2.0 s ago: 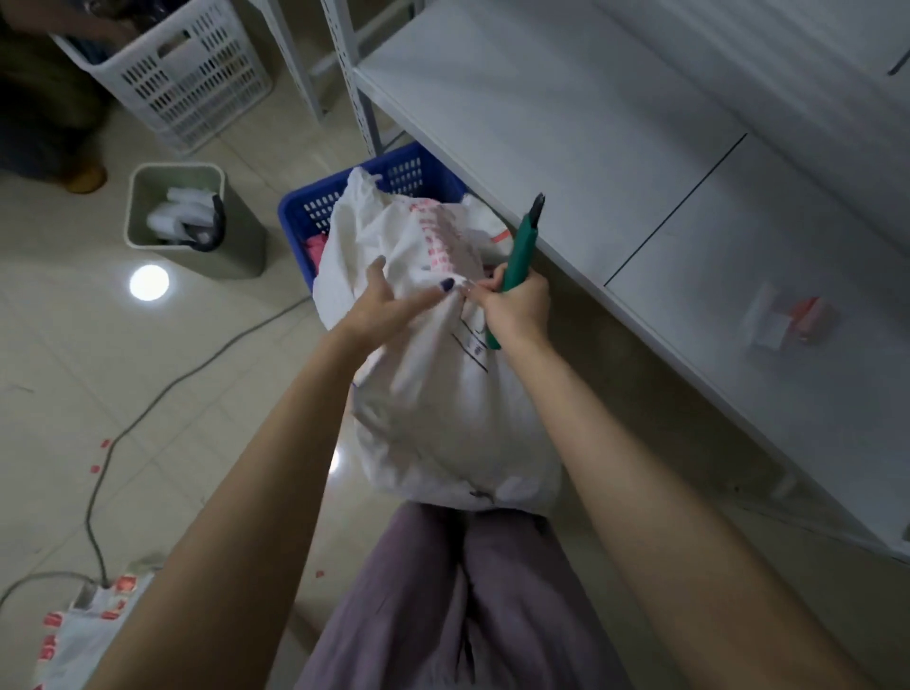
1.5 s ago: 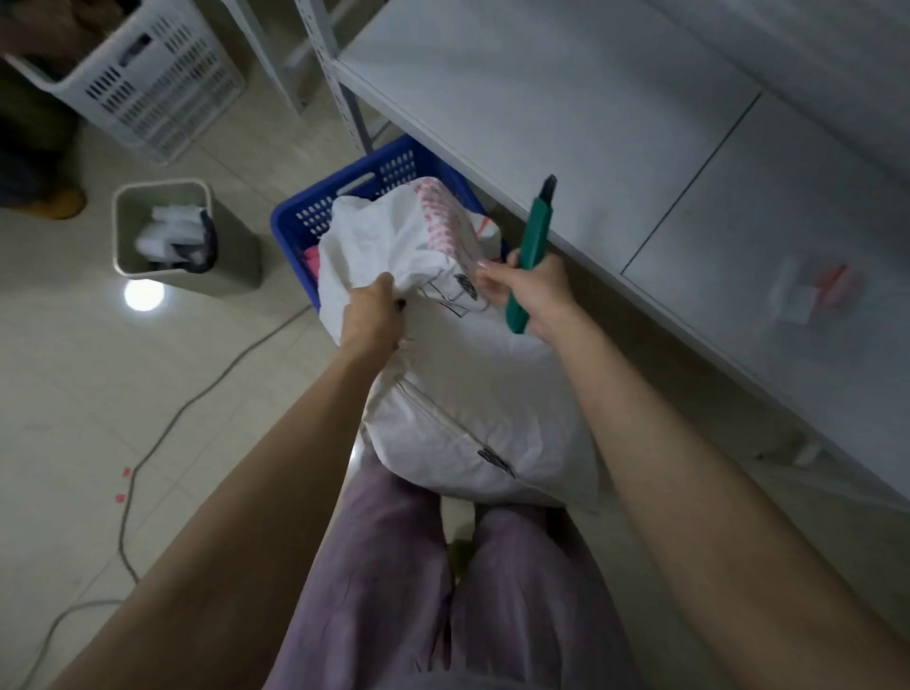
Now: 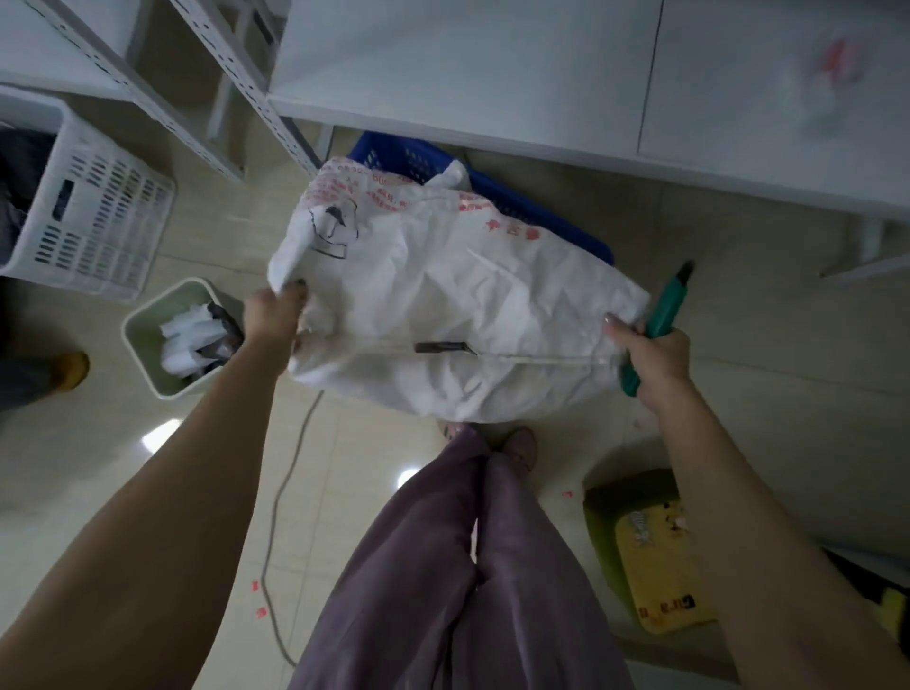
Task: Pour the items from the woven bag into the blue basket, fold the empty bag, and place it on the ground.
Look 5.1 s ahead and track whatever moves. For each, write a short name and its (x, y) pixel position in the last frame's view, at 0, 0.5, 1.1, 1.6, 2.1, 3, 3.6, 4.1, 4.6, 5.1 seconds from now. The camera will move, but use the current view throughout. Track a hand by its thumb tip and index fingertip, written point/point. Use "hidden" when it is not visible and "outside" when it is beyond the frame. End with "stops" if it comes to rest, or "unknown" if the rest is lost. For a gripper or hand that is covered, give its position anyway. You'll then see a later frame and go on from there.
white woven sack with red print: (455, 306) (380, 276) (256, 238) (204, 191) (99, 114) (272, 233) (213, 107) (200, 83) (103, 10) outside
green utility knife: (660, 322) (716, 277) (770, 148) hidden hidden (710, 230) hidden hidden hidden hidden
left hand: (297, 280)/(298, 290) (203, 158)/(185, 150) outside outside outside (124, 15)/(153, 13) outside outside unknown
right hand: (606, 312)/(633, 326) (602, 256)/(632, 262) (569, 128)/(638, 163) outside unknown

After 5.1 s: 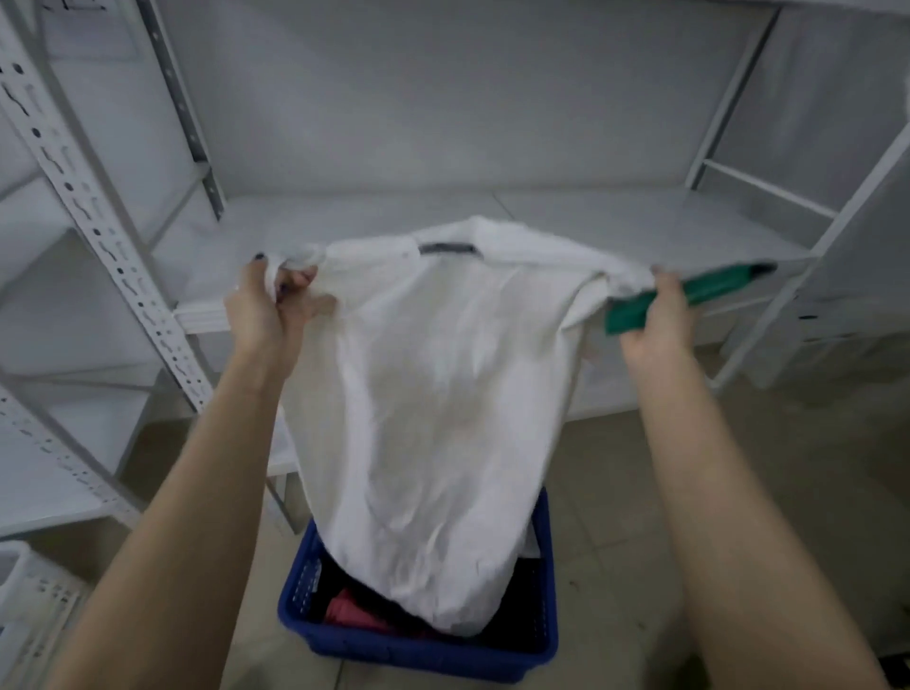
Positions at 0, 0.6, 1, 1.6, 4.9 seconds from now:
white woven sack with red print: (438, 405) (466, 523) (466, 485) (479, 455) (540, 359)
green utility knife: (688, 294) (500, 386) (548, 326) (593, 367) hidden
left hand: (284, 264)/(307, 275) (499, 385)/(485, 412) (423, 510)/(365, 449) (421, 427)/(428, 427) (442, 483)/(428, 453)
right hand: (636, 272)/(640, 276) (445, 363)/(449, 392) (486, 338)/(492, 334) (534, 364)/(540, 366) unknown

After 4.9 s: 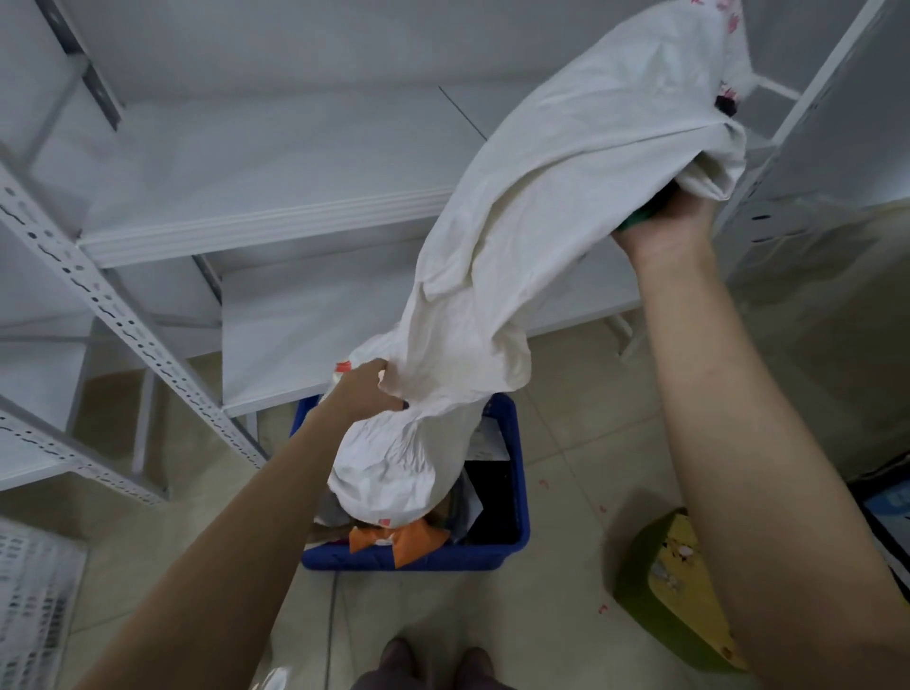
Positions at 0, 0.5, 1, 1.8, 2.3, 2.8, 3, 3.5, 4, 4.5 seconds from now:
white woven sack with red print: (498, 263) (529, 216) (671, 204) (754, 535) (728, 471) (768, 463) (773, 443) (795, 451) (826, 452) (842, 465)
left hand: (406, 397)/(389, 370) (406, 301)/(418, 306) (556, 261)/(569, 265) (877, 319)/(902, 306) (843, 277)/(834, 267) (803, 424)/(792, 385) (860, 284)/(813, 296) outside (876, 207)/(867, 200) (758, 235)/(753, 174)

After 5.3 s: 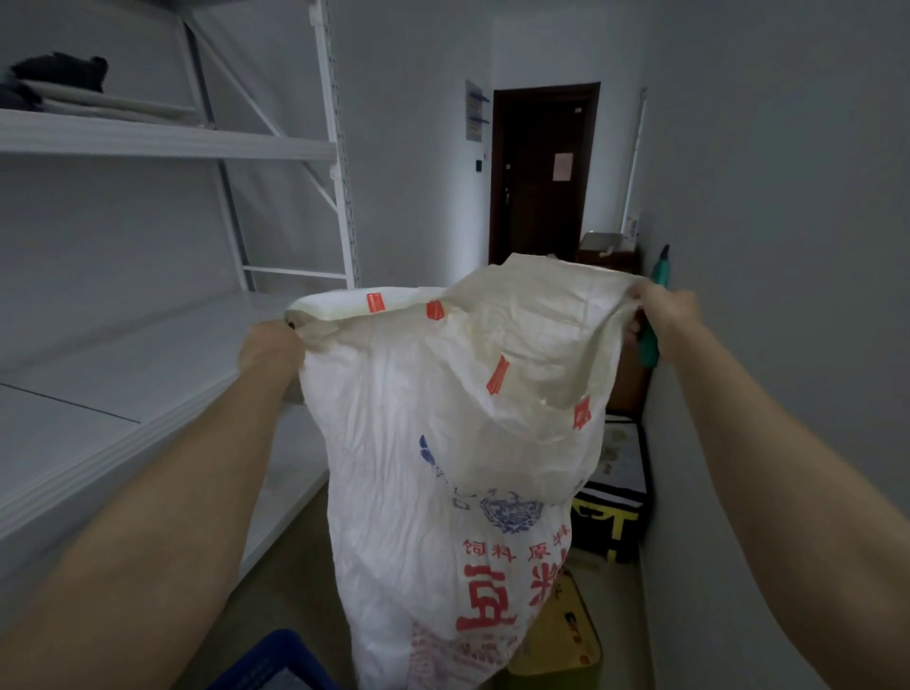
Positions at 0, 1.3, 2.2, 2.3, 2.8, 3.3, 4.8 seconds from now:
white woven sack with red print: (448, 455) (413, 485) (387, 499) (385, 475) (406, 467) (380, 427) (379, 492)
green utility knife: (655, 306) (632, 355) (663, 286) (648, 271) (626, 237) (494, 139) (525, 460)
left hand: (283, 335)/(291, 342) (208, 358)/(192, 366) (61, 342)/(11, 335) (62, 296)/(17, 289) (141, 377)/(117, 363) (310, 516)/(276, 510) (310, 536)/(327, 527)
right hand: (632, 293)/(638, 306) (599, 332)/(628, 340) (667, 256)/(667, 262) (653, 235)/(658, 245) (593, 164)/(615, 206) (431, 87)/(466, 96) (512, 437)/(515, 444)

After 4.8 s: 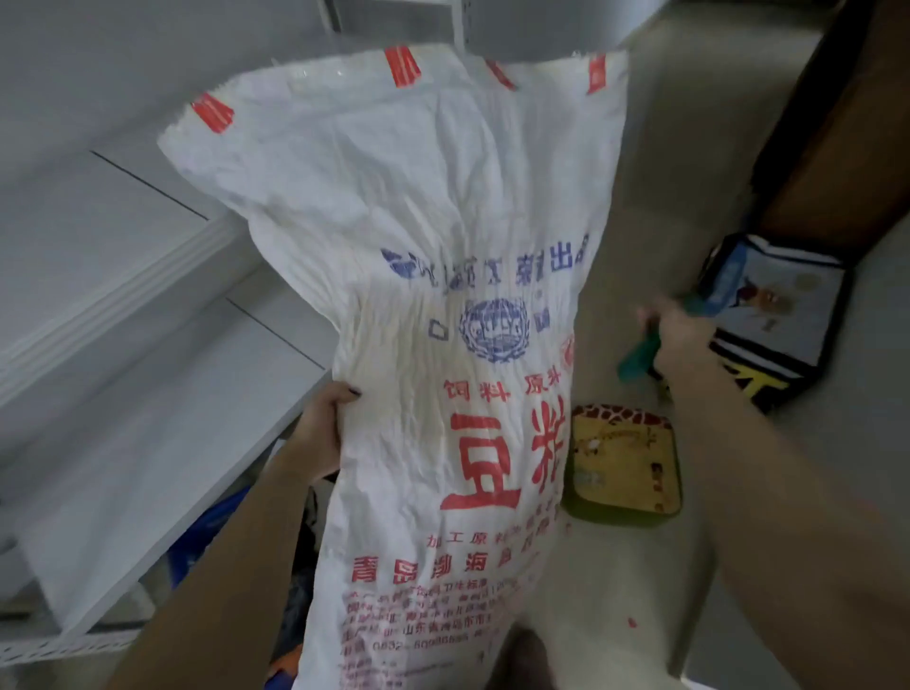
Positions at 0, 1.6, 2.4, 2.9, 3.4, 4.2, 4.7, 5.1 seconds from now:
white woven sack with red print: (448, 356) (335, 530) (414, 474) (468, 468) (516, 601) (415, 681) (441, 563) (433, 515)
green utility knife: (661, 339) (483, 481) (674, 368) (796, 420) outside (510, 656) (693, 644) (649, 495)
left hand: (361, 398)/(385, 384) (148, 541)/(155, 533) (203, 392)/(185, 369) (272, 436)/(268, 398) (336, 509)/(322, 466) (283, 525)/(295, 497) (298, 423)/(293, 413) (286, 410)/(286, 393)
right hand: (651, 304)/(652, 312) (437, 418)/(425, 427) (637, 287)/(660, 311) (731, 366)/(756, 383) (811, 604)/(821, 616) (423, 639)/(434, 649) (622, 614)/(632, 624) (614, 498)/(625, 497)

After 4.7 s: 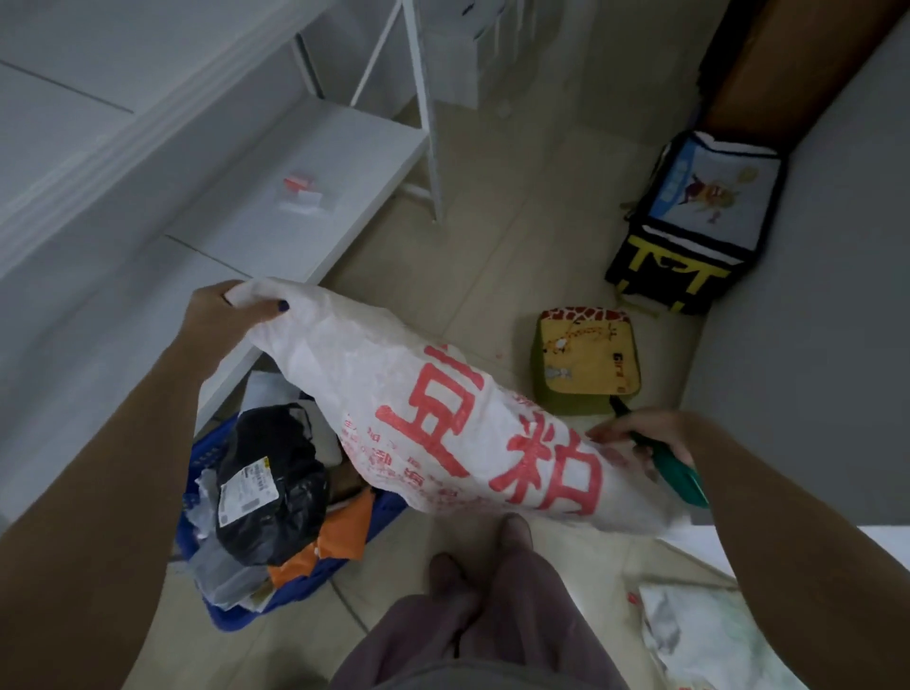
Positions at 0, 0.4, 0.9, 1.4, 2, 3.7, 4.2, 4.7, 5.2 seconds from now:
white woven sack with red print: (441, 420) (428, 384) (411, 393) (401, 411) (464, 474) (604, 581) (607, 582) outside outside
green utility knife: (663, 455) (622, 345) (665, 406) (519, 318) (596, 394) outside outside outside outside
left hand: (283, 304)/(277, 294) (268, 296)/(264, 281) (235, 334)/(235, 317) (304, 380)/(320, 362) (477, 392)/(471, 354) (501, 543)/(520, 549) (550, 606)/(532, 621) (680, 644)/(704, 669) outside
right hand: (602, 445)/(611, 451) (591, 351)/(601, 353) (595, 381)/(616, 407) (497, 354)/(510, 322) (515, 358)/(537, 376) (760, 669)/outside (699, 637)/(620, 621) outside outside

